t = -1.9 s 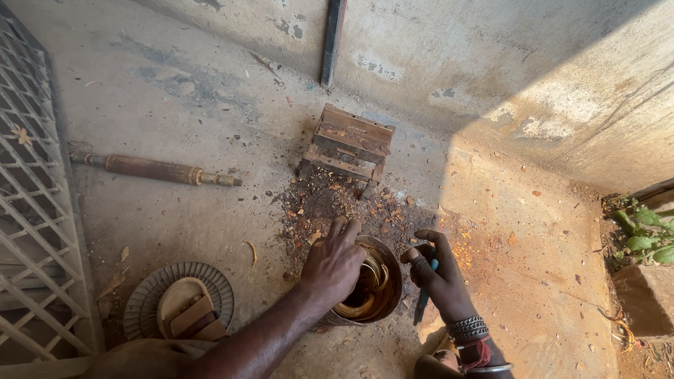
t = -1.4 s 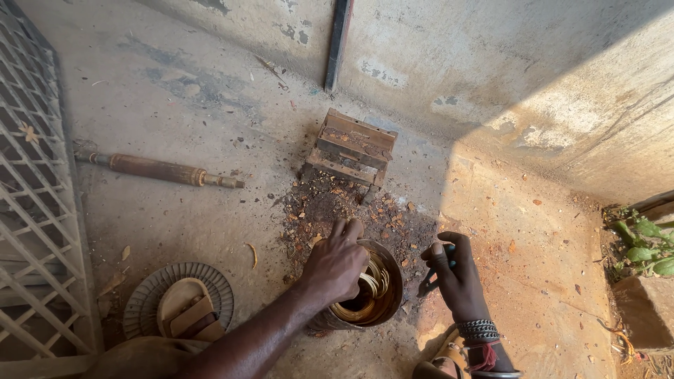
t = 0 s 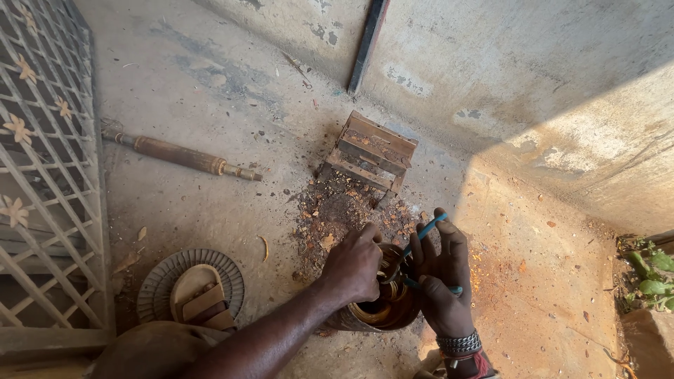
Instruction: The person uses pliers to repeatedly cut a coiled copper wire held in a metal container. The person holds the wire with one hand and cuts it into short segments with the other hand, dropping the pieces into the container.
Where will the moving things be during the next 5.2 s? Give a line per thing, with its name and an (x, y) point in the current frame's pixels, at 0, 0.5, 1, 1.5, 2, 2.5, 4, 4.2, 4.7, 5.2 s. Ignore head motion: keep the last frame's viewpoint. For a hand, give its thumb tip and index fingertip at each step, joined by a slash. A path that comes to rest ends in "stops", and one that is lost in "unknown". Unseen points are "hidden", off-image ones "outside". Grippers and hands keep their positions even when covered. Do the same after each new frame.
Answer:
teal-handled cutting pliers: (411, 263) (411, 266) (416, 274) (412, 285) (427, 313) (456, 316) (476, 284) (474, 280) (479, 282) (426, 292)
left hand: (368, 289)/(366, 271) (363, 273)/(369, 270) (368, 260)/(381, 254) (370, 258)/(379, 244) (361, 267)/(368, 264) (368, 262)/(362, 266) (371, 269)/(377, 259) (363, 265)/(367, 262) (362, 265)/(366, 261) (426, 292)/(409, 284)
right hand: (419, 277)/(443, 221) (426, 262)/(438, 223) (399, 271)/(422, 239) (400, 280)/(402, 250) (403, 282)/(406, 262) (448, 268)/(434, 266) (514, 263)/(531, 268) (519, 259)/(527, 281) (533, 266)/(545, 284) (460, 267)/(472, 287)

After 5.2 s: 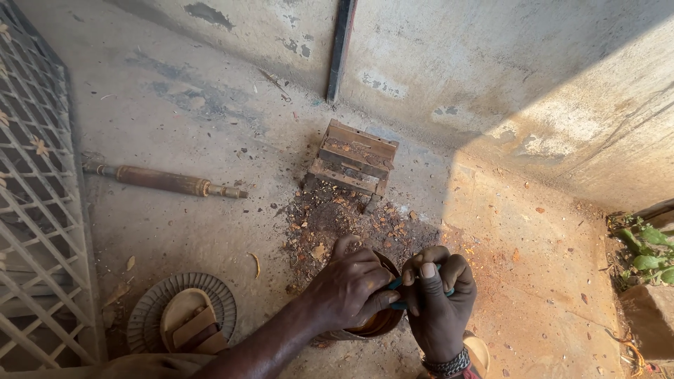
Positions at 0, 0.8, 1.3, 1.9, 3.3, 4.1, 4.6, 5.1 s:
teal-handled cutting pliers: (400, 294) (412, 268) (396, 264) (395, 267) (401, 277) (417, 306) (460, 262) (410, 263)
left hand: (400, 293)/(386, 286) (341, 277)/(354, 267) (348, 274)/(348, 279) (352, 277)/(350, 281) (348, 266)/(360, 273) (352, 281)/(344, 279) (351, 290)/(348, 283) (348, 288)/(352, 279)
right hand: (430, 266)/(444, 285) (410, 277)/(434, 222) (396, 282)/(413, 233) (412, 259)/(427, 220) (376, 273)/(381, 251) (393, 271)/(397, 265) (508, 242)/(502, 238) (431, 258)/(455, 261)

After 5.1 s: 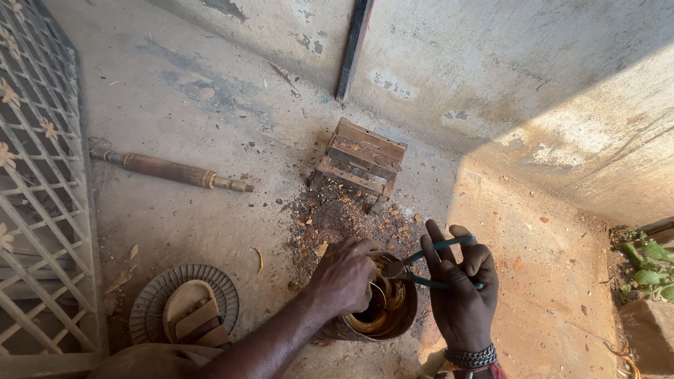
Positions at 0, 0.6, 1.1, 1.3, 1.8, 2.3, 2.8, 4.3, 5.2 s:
teal-handled cutting pliers: (423, 267) (415, 279) hidden hidden hidden (422, 292) (421, 315) hidden (413, 316)
coiled copper wire: (384, 294) (381, 294) (381, 286) (378, 285) (382, 289) (385, 312) hidden (374, 293) (376, 292)
left hand: (356, 289)/(359, 280) (356, 293)/(358, 284) (362, 269)/(375, 244) (353, 264)/(380, 238) (354, 274)/(351, 270) (388, 288)/(386, 283) (400, 304)/(398, 296) (345, 280)/(349, 274) (346, 280)/(346, 274)
right hand: (445, 264)/(470, 268) (474, 255)/(466, 246) (376, 289)/(407, 239) (377, 286)/(396, 252) (390, 288)/(391, 252) (403, 284)/(403, 264) (405, 313)/(408, 289) (395, 298)/(393, 277) (396, 299)/(395, 271)

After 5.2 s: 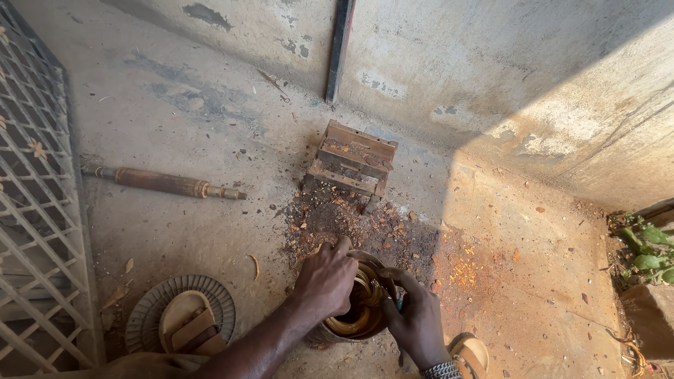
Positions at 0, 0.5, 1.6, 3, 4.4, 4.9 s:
teal-handled cutting pliers: (401, 314) (403, 300) (396, 311) (419, 290) (377, 264) (372, 271)
coiled copper wire: (363, 292) (367, 288) (364, 282) (336, 271) (361, 288) (361, 285)
left hand: (336, 281)/(335, 275) (334, 293)/(340, 252) (338, 267)/(341, 263) (408, 292)/(403, 290) (342, 292)/(340, 281) (343, 291)/(344, 278)
right hand: (383, 298)/(381, 269) (382, 270)/(380, 254) (385, 275)/(387, 270) (413, 299)/(414, 281) (377, 283)/(388, 233) (380, 295)/(393, 227)

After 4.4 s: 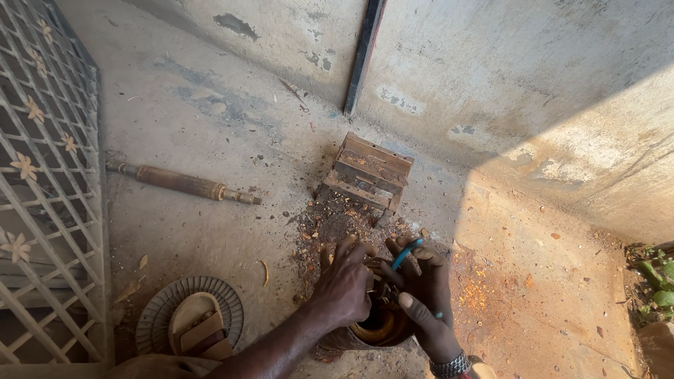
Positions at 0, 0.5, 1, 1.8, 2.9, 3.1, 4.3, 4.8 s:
teal-handled cutting pliers: (402, 276) (397, 282) (393, 277) (420, 304) (418, 283) (441, 312) (399, 278) (400, 280)
left hand: (358, 302)/(358, 291) (360, 302)/(362, 289) (359, 300)/(358, 281) (358, 280)/(356, 283) (355, 287)/(353, 285) (358, 282)/(354, 287) (350, 287)/(353, 287) (353, 288)/(353, 285)
right hand: (402, 295)/(413, 246) (406, 307)/(419, 240) (385, 279)/(418, 232) (402, 289)/(413, 271) (396, 275)/(408, 258) (426, 270)/(437, 266) (398, 275)/(409, 232) (396, 277)/(413, 233)

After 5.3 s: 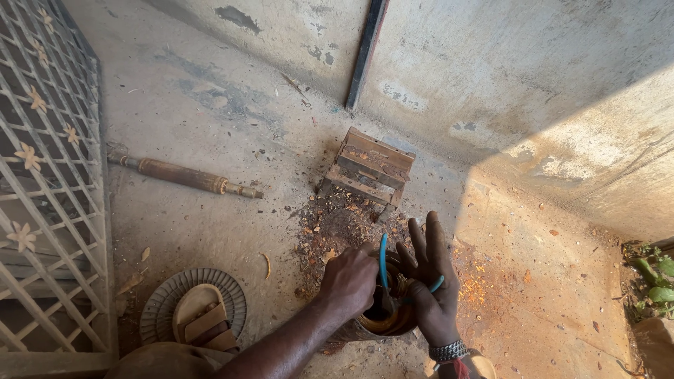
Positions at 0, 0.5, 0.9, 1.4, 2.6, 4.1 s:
teal-handled cutting pliers: (396, 284) (386, 279) (396, 280) (402, 271) (461, 331) (465, 322)
left hand: (358, 283)/(360, 278) (364, 280)/(364, 269) (362, 279)/(363, 273) (362, 276)/(363, 271) (360, 269)/(379, 249) (363, 272)/(361, 269)
right hand: (413, 286)/(431, 223) (400, 284)/(381, 254) (412, 278)/(394, 237) (424, 292)/(426, 231) (391, 278)/(407, 258) (494, 276)/(482, 277)

